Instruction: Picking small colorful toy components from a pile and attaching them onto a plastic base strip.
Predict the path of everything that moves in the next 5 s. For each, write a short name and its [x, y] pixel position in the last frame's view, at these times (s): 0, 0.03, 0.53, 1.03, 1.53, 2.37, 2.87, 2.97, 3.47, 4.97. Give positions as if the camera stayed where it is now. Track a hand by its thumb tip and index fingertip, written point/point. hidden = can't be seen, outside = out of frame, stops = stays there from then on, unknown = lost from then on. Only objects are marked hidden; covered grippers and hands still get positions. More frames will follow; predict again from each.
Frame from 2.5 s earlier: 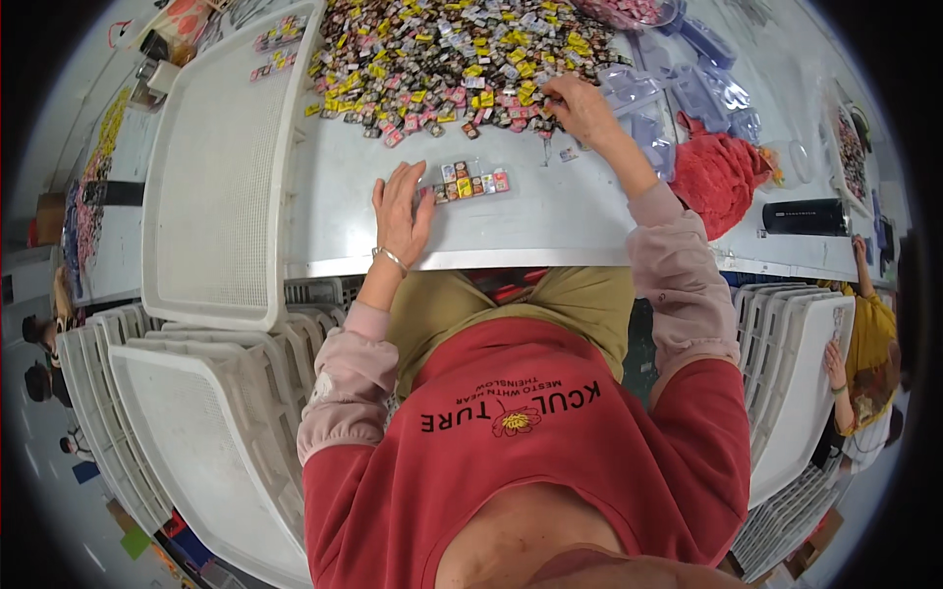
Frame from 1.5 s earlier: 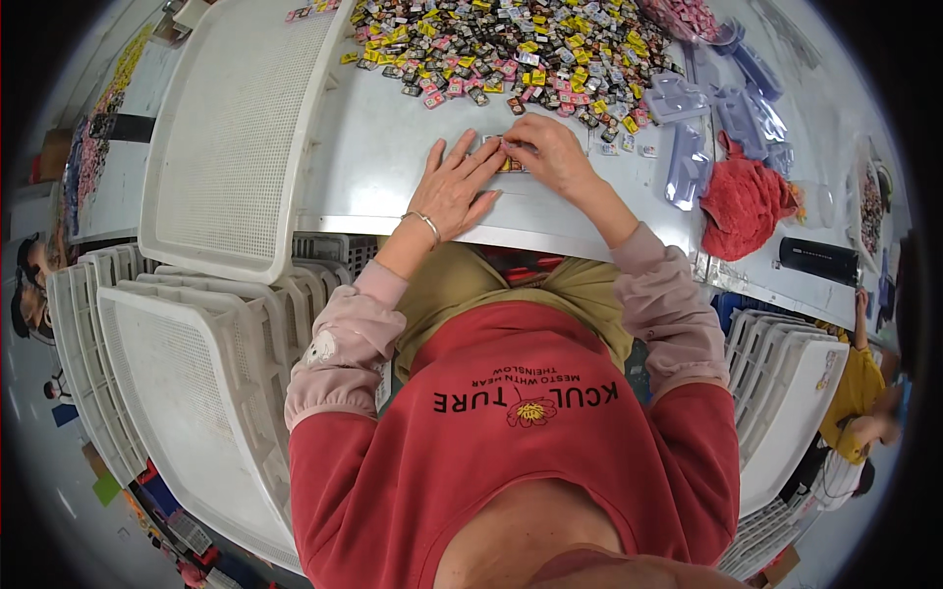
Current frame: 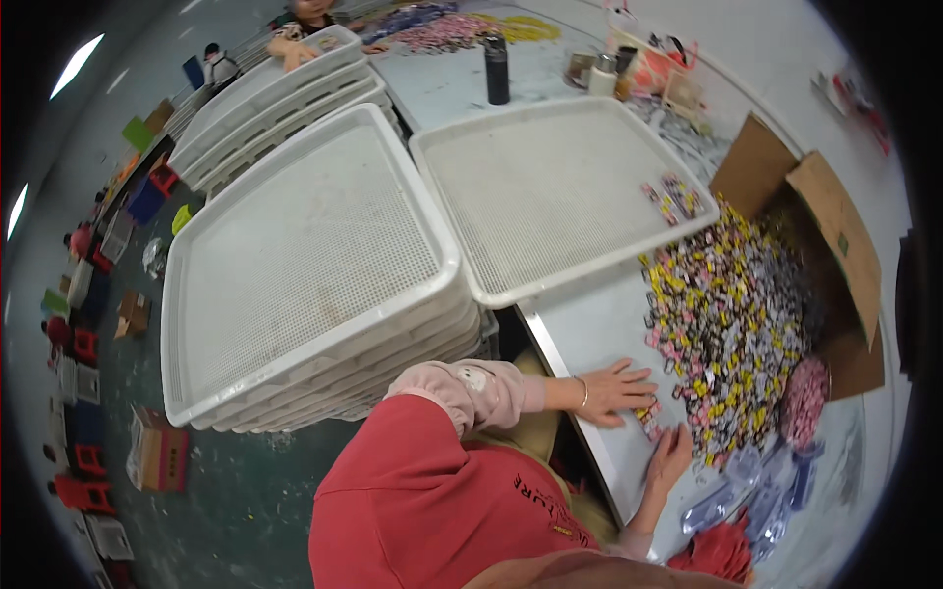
clear blister tray filled with colorful pieces: [648, 420] [646, 415] [644, 419] [640, 355] [649, 265] [619, 197] [648, 196] stops
stack of bluish clear blister trays: [741, 468] [741, 468] [741, 468] [741, 468] [741, 468] [741, 468] [741, 468] [741, 468] [748, 462] [714, 488]
left hand: [619, 424]/[650, 401] [621, 423]/[650, 396] [620, 421]/[646, 390] [632, 342]/[637, 301] [636, 254]/[640, 246] [636, 194]/[625, 191] [653, 187]/[646, 174] [689, 243]/[689, 233] [668, 428]/[671, 429] [743, 489]/[746, 481]
right hand: [668, 427]/[678, 417] [669, 428]/[678, 419] [662, 422]/[660, 428] [664, 371]/[662, 374] [696, 331]/[687, 329] [647, 401]/[651, 398] [640, 390]/[644, 387] [645, 397]/[649, 393] [734, 469]/[736, 462] [721, 489]/[715, 485]

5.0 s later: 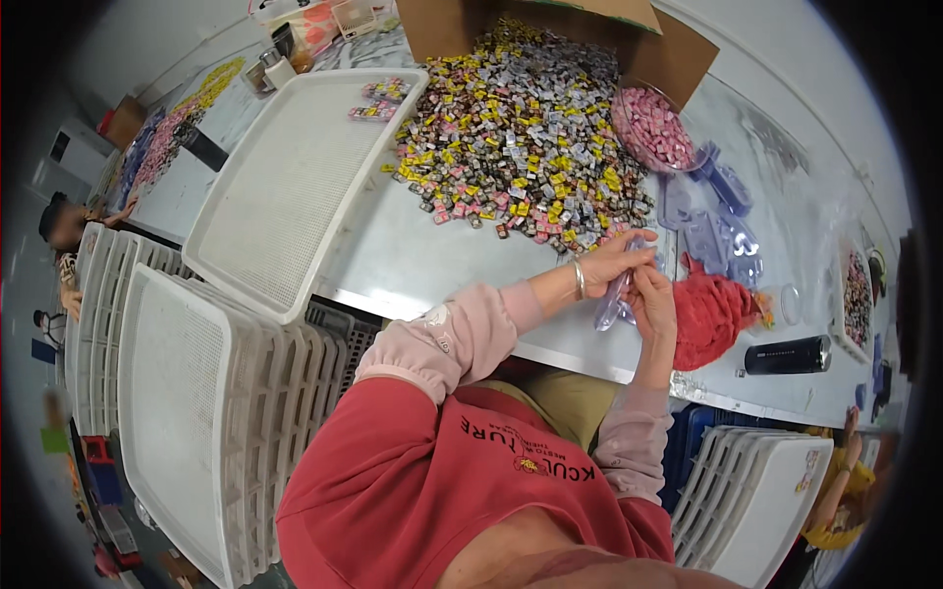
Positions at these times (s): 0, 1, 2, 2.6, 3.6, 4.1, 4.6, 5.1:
clear plastic blister tray: hidden [580, 269] [483, 274] [497, 275] [488, 273] stops
stack of bluish clear blister trays: [628, 271] [620, 235] stops
left hand: [653, 248]/[655, 238] [639, 172]/[625, 149] [464, 294]/[466, 281] [463, 288]/[469, 272] [456, 296]/[461, 278] [454, 296]/[461, 278] [445, 291]/[451, 268] [451, 294]/[459, 280]
right hand: [638, 265]/[629, 267] [567, 305]/[568, 301] [474, 276]/[479, 262] [523, 267]/[519, 259] [477, 280]/[480, 274] [476, 280]/[473, 274] [515, 238]/[506, 227] [475, 280]/[469, 278]

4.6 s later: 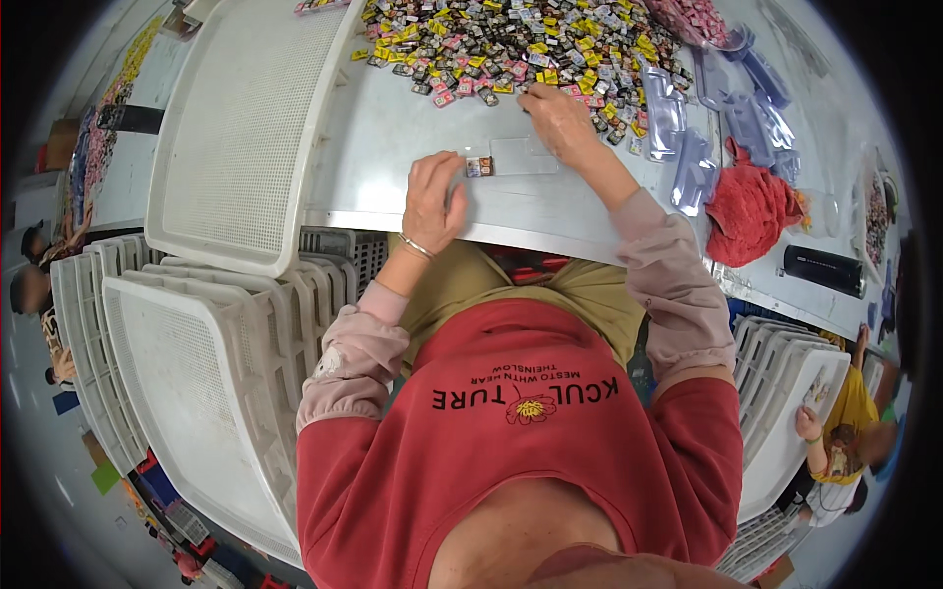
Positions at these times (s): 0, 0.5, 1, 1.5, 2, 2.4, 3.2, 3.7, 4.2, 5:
small pink toy piece: hidden hidden hidden hidden hidden hidden hidden [582, 101] [491, 170] [486, 171]
left hand: [464, 187]/[468, 159] [470, 189]/[478, 172] [469, 191]/[479, 172] [477, 189]/[478, 173] [468, 189]/[477, 173] [443, 188]/[454, 166] [471, 192]/[481, 177] [442, 175]/[450, 155] [456, 195]/[479, 173] [481, 198]/[493, 172]
right hand: [537, 114]/[524, 102] [498, 168]/[490, 166] [514, 171]/[508, 165] [491, 159]/[498, 156] [505, 167]/[504, 162] [604, 169]/[603, 158] [607, 103]/[607, 90] [571, 95]/[576, 78] [501, 178]/[496, 164] [588, 120]/[588, 106]

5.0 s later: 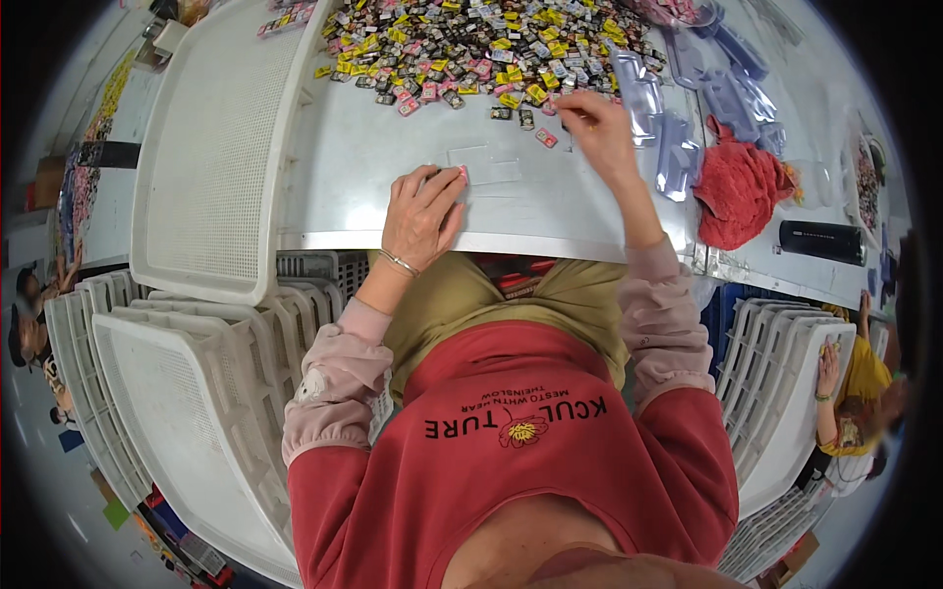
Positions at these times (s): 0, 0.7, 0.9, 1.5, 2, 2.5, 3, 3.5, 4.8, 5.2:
small black toy piece: hidden [491, 138] [534, 116] hidden hidden hidden hidden hidden hidden hidden
small yellow toy piece: hidden hidden hidden hidden hidden [470, 83] [469, 132] [469, 152] [465, 176] [466, 178]
left hand: [454, 206]/[464, 178] [430, 189]/[434, 170] [443, 192]/[443, 171] [454, 200]/[455, 178] [424, 189]/[421, 167] [394, 177]/[394, 163] [450, 124]/[454, 120] [453, 139]/[461, 132] [454, 209]/[465, 184] [458, 215]/[471, 184]
right hand: [558, 113]/[556, 98] [509, 147]/[495, 120] [541, 127]/[530, 107] [435, 88]/[430, 82] [378, 50]/[364, 39] [470, 97]/[471, 62] [474, 148]/[465, 97] [483, 158]/[474, 133] [482, 176]/[475, 172] [536, 148]/[535, 139]

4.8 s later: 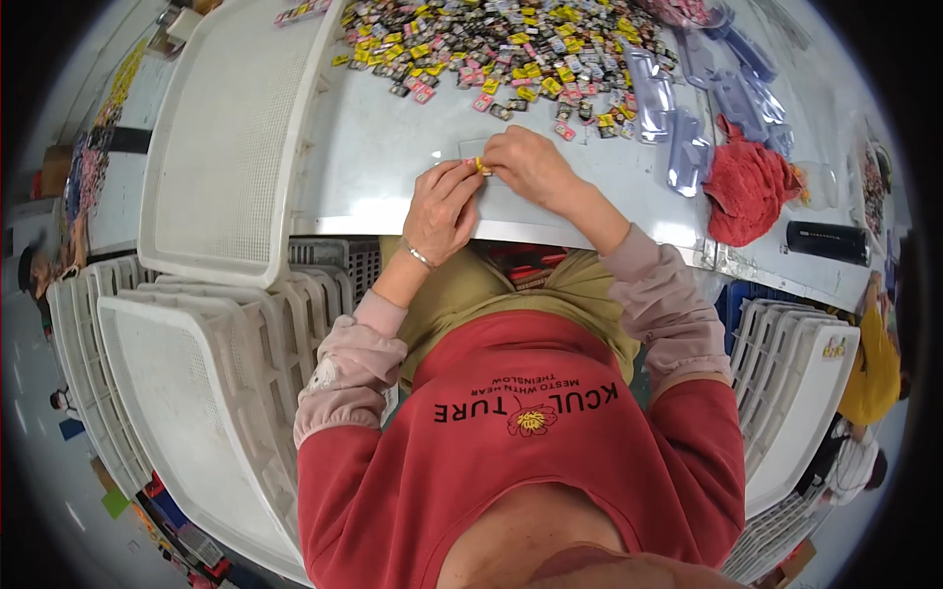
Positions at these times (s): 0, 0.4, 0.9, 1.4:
small pale gray toy piece: hidden hidden [596, 40] [589, 70]
right hand: [496, 167]/[490, 163] [550, 140]/[549, 132] [602, 48]/[592, 32] [600, 72]/[589, 58]

